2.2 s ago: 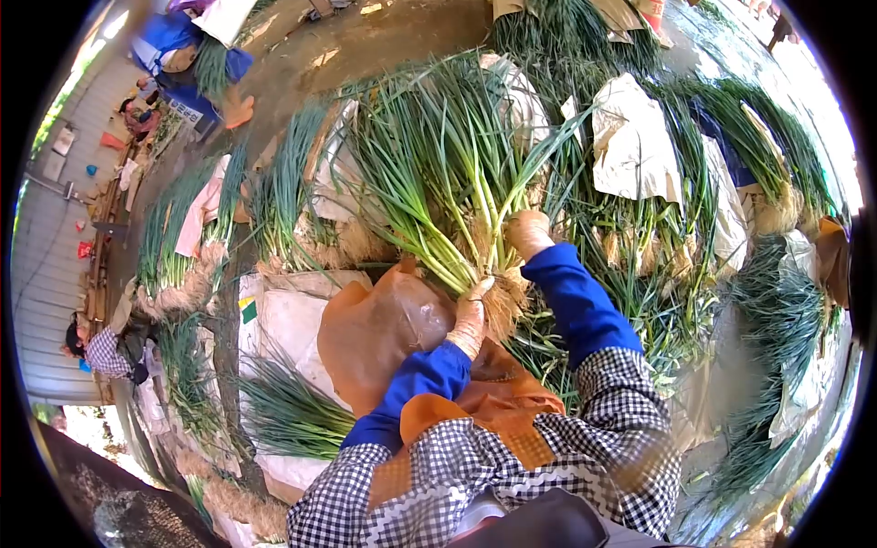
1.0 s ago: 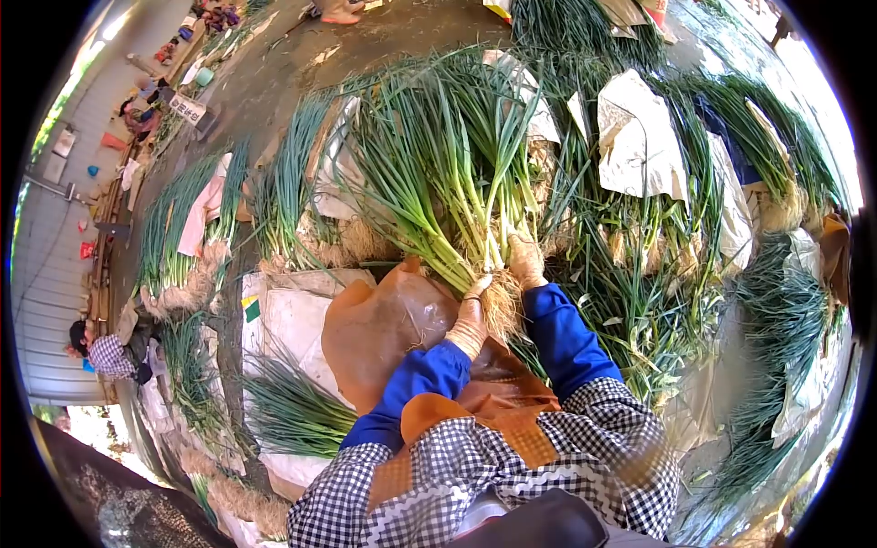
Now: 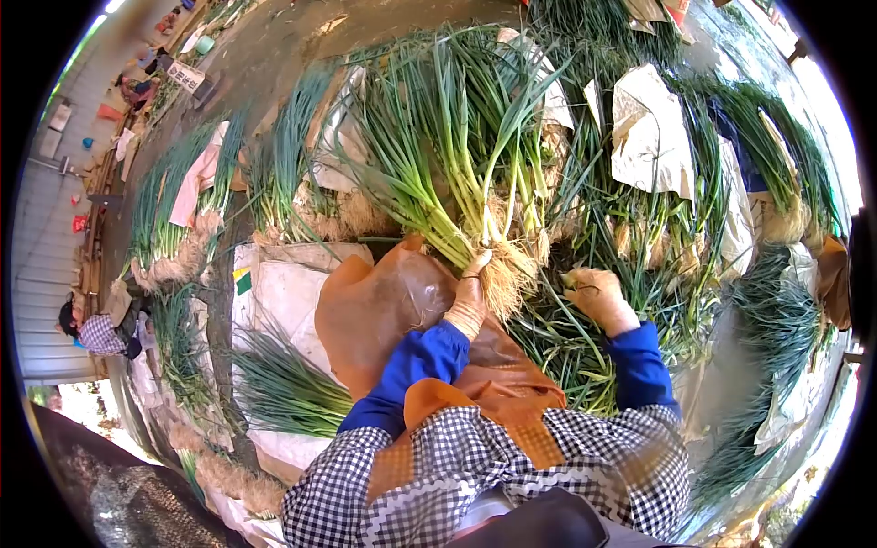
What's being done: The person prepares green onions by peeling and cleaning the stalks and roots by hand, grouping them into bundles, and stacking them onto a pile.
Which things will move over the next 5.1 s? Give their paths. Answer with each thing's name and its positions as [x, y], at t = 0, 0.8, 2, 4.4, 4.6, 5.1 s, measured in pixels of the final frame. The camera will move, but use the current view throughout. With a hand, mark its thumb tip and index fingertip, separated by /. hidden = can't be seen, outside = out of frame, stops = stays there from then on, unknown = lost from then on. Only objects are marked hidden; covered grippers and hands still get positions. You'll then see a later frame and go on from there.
bunch of green onions: [449, 178] [451, 187] [451, 183] [420, 173] [350, 184] [230, 222]
left hand: [488, 254]/[497, 248] [490, 265]/[497, 253] [490, 261]/[498, 256] [366, 269]/[386, 249] [284, 255]/[308, 225] [109, 358]/[116, 289]
right hand: [555, 285]/[564, 284] [537, 276]/[544, 271] [538, 243]/[532, 228] [441, 250]/[427, 229] [467, 273]/[455, 279] [345, 197]/[344, 190]

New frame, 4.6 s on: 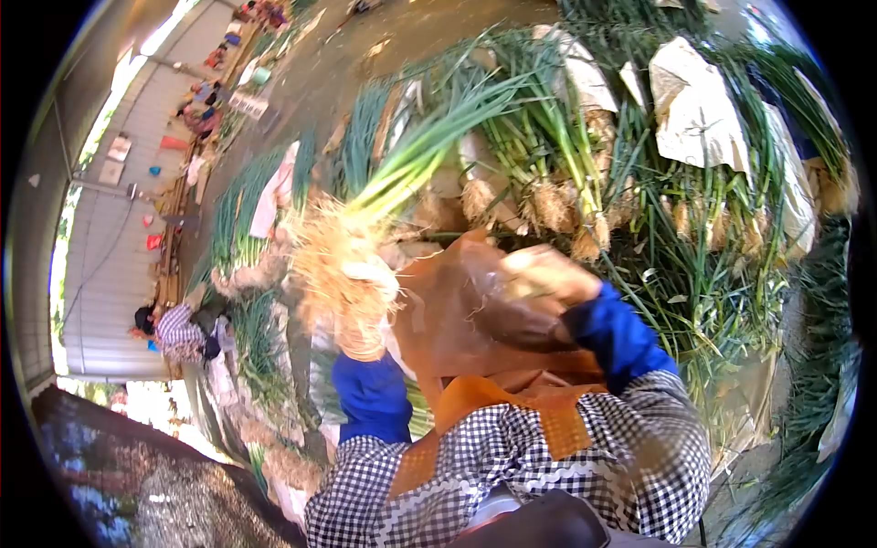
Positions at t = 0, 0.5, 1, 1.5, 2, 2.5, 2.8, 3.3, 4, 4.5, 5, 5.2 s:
bunch of green onions: [391, 185] [285, 226] [246, 277] [286, 366] [367, 388] [371, 392] [358, 366] stops
small bunch of green onions: hidden hidden hidden hidden hidden hidden hidden [552, 148] [568, 158] [542, 183] [522, 173] [522, 175]
left hand: [328, 247]/[347, 221] [169, 311]/[180, 263] [182, 361]/[181, 331] [321, 384]/[322, 373] [445, 398]/[447, 397] [460, 408]/[454, 414] [433, 454]/[433, 451] [373, 329]/[374, 320] [556, 244]/[568, 248] [574, 255]/[573, 244] [546, 247]/[549, 239] [543, 243]/[551, 240]
right hand: [509, 261]/[499, 267] [396, 199]/[396, 193] [277, 281]/[271, 274] [482, 186]/[488, 186] [619, 231]/[628, 240] [594, 249]/[601, 257] [631, 239]/[624, 239] [569, 188]/[583, 185] [592, 203]/[604, 204] [575, 216]/[574, 220] [667, 192]/[663, 198] [668, 209]/[675, 209]

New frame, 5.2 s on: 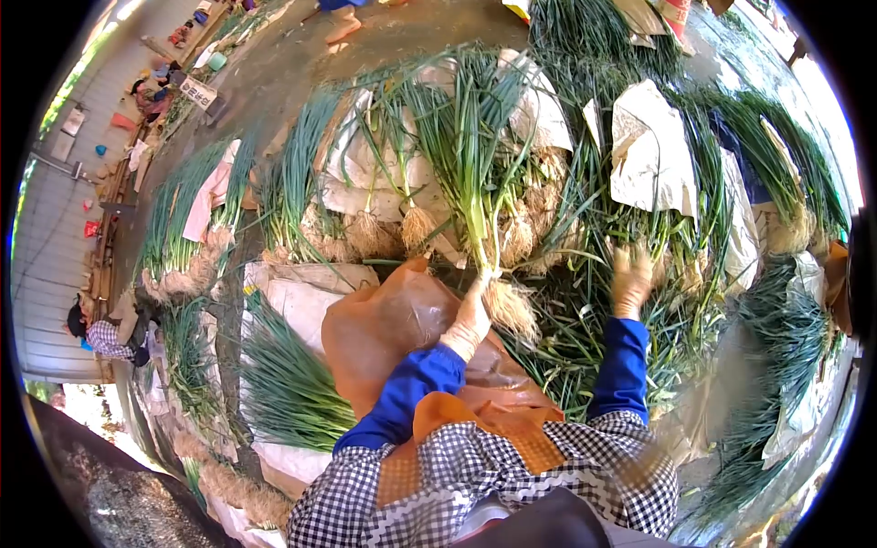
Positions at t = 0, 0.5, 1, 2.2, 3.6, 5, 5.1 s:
small bunch of green onions: [476, 208] [480, 208] [480, 207] [482, 208] [474, 213] [503, 205] [497, 203]
left hand: [490, 277]/[498, 275] [506, 289]/[499, 281] [507, 300]/[501, 281] [500, 290]/[495, 282] [504, 292]/[508, 284] [481, 280]/[492, 283] [472, 280]/[487, 280]
right hand: [614, 251]/[620, 250] [599, 302]/[590, 307] [489, 221]/[495, 224] [515, 248]/[526, 239] [504, 239]/[499, 251] [502, 283]/[512, 281] [488, 290]/[501, 295]

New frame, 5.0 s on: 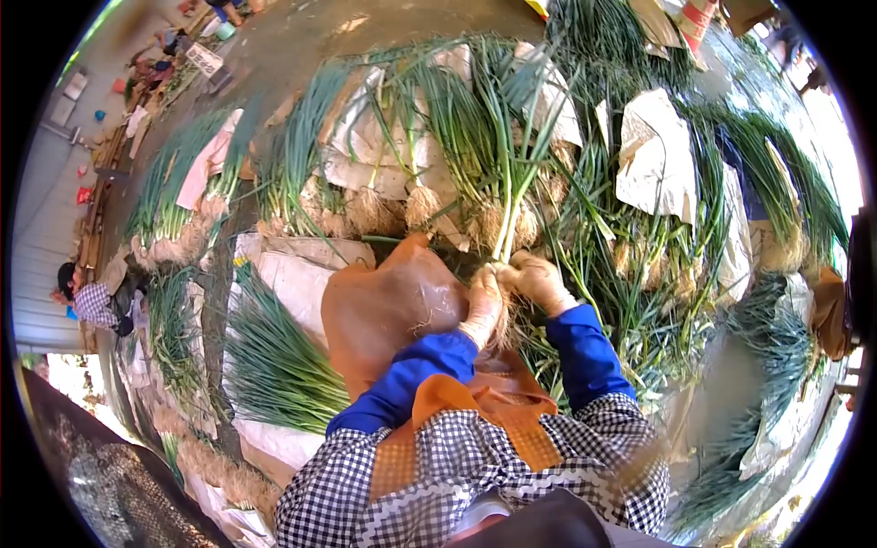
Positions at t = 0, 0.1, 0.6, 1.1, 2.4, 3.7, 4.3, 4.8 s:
small bunch of green onions: [513, 192] [507, 189] [515, 198] [526, 198] [473, 196] [464, 190] [461, 191] [452, 182]
left hand: [484, 264]/[494, 268] [475, 264]/[489, 265] [474, 265]/[489, 279] [490, 259]/[507, 274] [508, 277]/[504, 268] [484, 265]/[487, 259] [474, 261]/[479, 257] [461, 257]/[465, 255]
right hand: [507, 268]/[517, 267] [493, 274]/[505, 280] [570, 308]/[573, 298] [509, 366]/[510, 365] [510, 244]/[502, 237] [575, 291]/[583, 292] [545, 304]/[543, 314] [511, 219]/[509, 222]

